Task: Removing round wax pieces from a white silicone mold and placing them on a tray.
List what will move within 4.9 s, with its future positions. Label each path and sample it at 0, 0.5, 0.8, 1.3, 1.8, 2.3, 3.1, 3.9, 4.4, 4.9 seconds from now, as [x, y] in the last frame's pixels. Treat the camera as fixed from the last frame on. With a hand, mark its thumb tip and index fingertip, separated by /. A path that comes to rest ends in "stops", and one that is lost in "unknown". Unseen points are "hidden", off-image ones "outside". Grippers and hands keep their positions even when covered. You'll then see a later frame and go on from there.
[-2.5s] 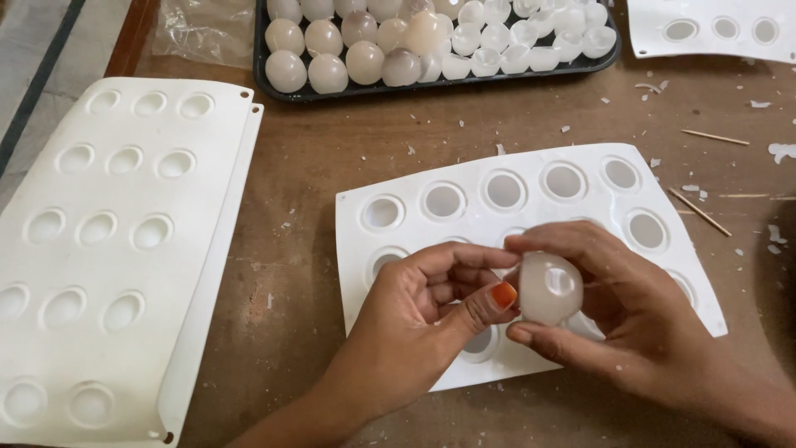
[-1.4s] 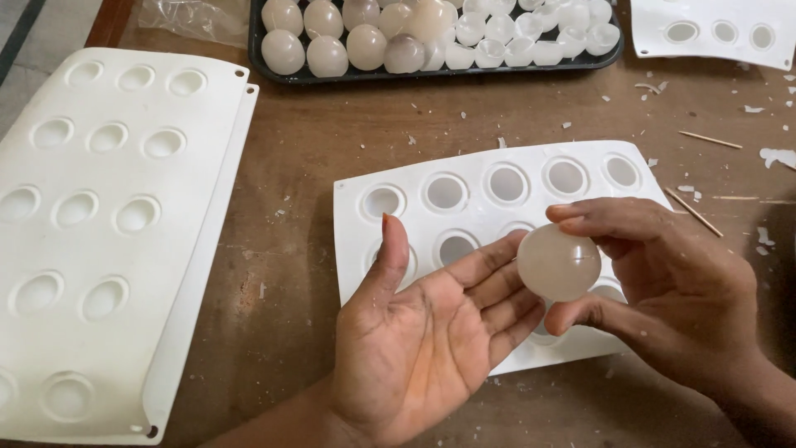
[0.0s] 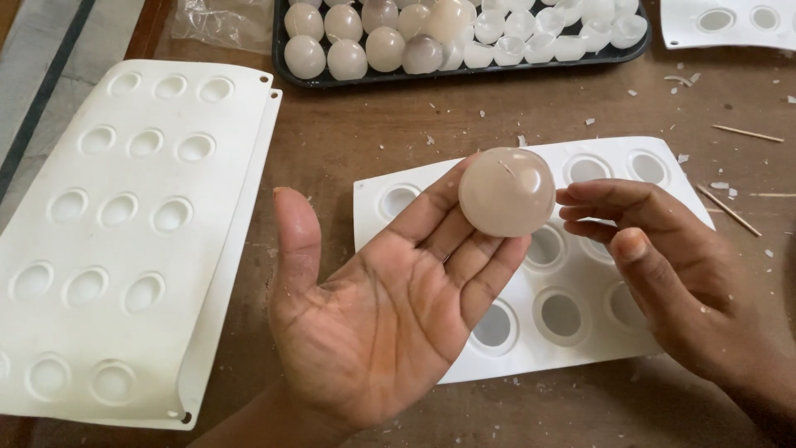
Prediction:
round translucent wax ball: [506, 192] [560, 258] [580, 285] [572, 277] [567, 275] [563, 281] [558, 1] outside [556, 3] [556, 2]
left hand: [271, 196]/[487, 168] [379, 218]/[545, 231] [422, 233]/[569, 253] [414, 229]/[559, 252] [419, 229]/[553, 249] [430, 238]/[559, 253] [403, 221]/[493, 233] stops
right hand: [617, 234]/[574, 199] [595, 288]/[592, 206] [603, 278]/[597, 246] [639, 261]/[608, 240] [594, 282]/[586, 245] [604, 284]/[588, 266] outside outside outside outside

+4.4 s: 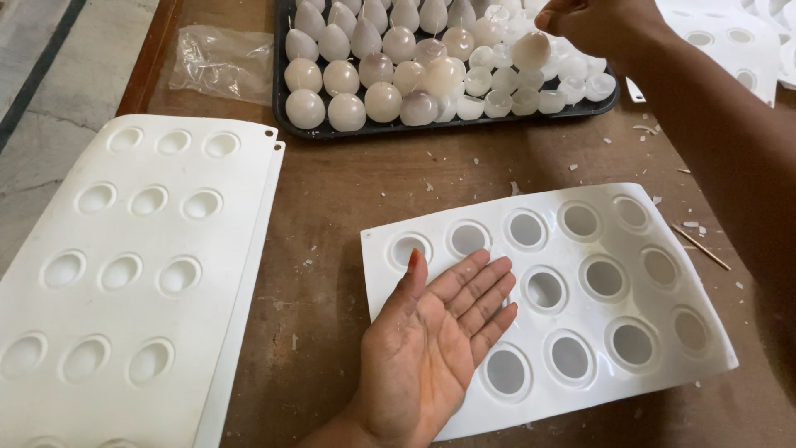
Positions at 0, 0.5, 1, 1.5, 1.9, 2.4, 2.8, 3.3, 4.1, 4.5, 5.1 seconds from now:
round translucent wax ball: [531, 51] [531, 49] [527, 58] [524, 59] [520, 57] [522, 59] [531, 41] [525, 48] [520, 58] stops
right hand: [540, 20]/[546, 14] [531, 16]/[537, 13] [546, 25]/[551, 19] [514, 70]/[532, 39] [532, 37]/[540, 23] [517, 57]/[536, 34] [522, 48]/[541, 24] [520, 64]/[535, 30] [513, 72]/[531, 43] stops

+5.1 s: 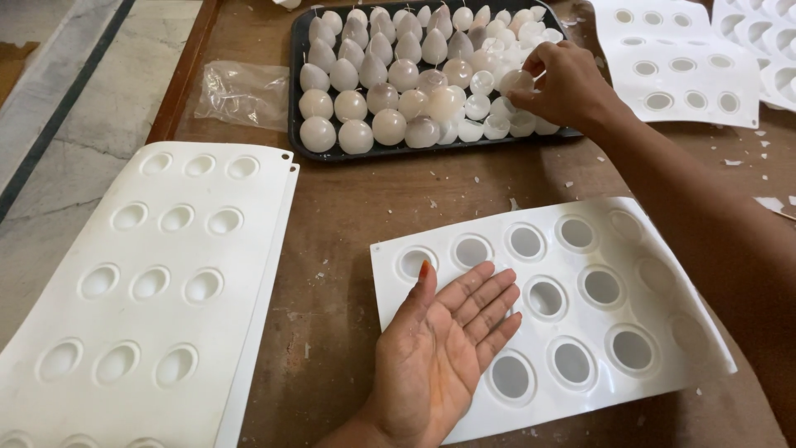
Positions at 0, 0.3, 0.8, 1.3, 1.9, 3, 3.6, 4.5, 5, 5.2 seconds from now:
white silicone sphere mold: [545, 302] [545, 302] [545, 302] [545, 302] [571, 284] [599, 282] [607, 281] [586, 278] [588, 272] [596, 269]
round translucent wax ball: hidden hidden [442, 394] [442, 394] [469, 346] [530, 356] [525, 350] [542, 363] [535, 354] [547, 350]
right hand: [511, 98]/[531, 68] [542, 87]/[558, 56] [648, 244]/[643, 234] [574, 299]/[565, 281] [544, 365]/[521, 319] [515, 387]/[531, 288] [529, 365]/[528, 288] [525, 338]/[536, 295] [510, 413]/[523, 266] [520, 372]/[528, 266]

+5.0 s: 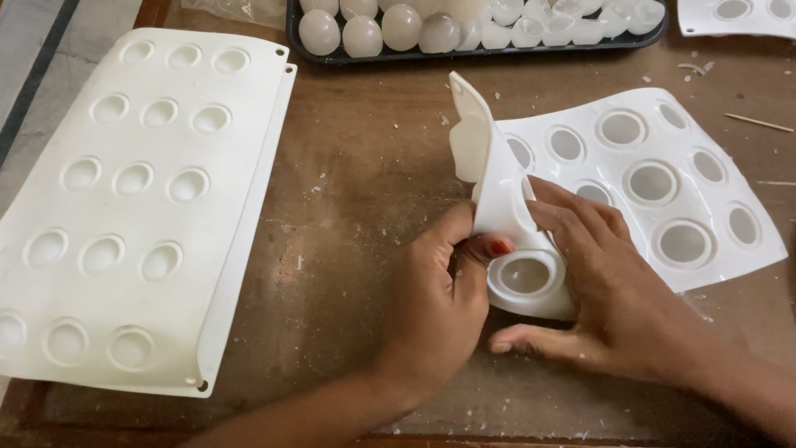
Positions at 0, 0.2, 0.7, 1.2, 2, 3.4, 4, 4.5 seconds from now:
white silicone sphere mold: [597, 199] [606, 197] [602, 198] [594, 204] [595, 215] [586, 225] [578, 213] [582, 216]
round translucent wax ball: [524, 275] [535, 274] [542, 271] [528, 280] [541, 296] [551, 318] [558, 301] [568, 312]
left hand: [487, 247]/[514, 233] [514, 239]/[521, 233] [544, 253]/[526, 259] [537, 256]/[517, 293] [516, 251]/[517, 280] [510, 245]/[516, 287] [498, 230]/[523, 290] [496, 236]/[541, 301]
right hand: [503, 346]/[528, 196] [518, 308]/[533, 197] [517, 292]/[547, 197] [493, 345]/[534, 194] [508, 334]/[541, 249] [533, 351]/[525, 267] [539, 317]/[543, 276] [535, 320]/[546, 264]

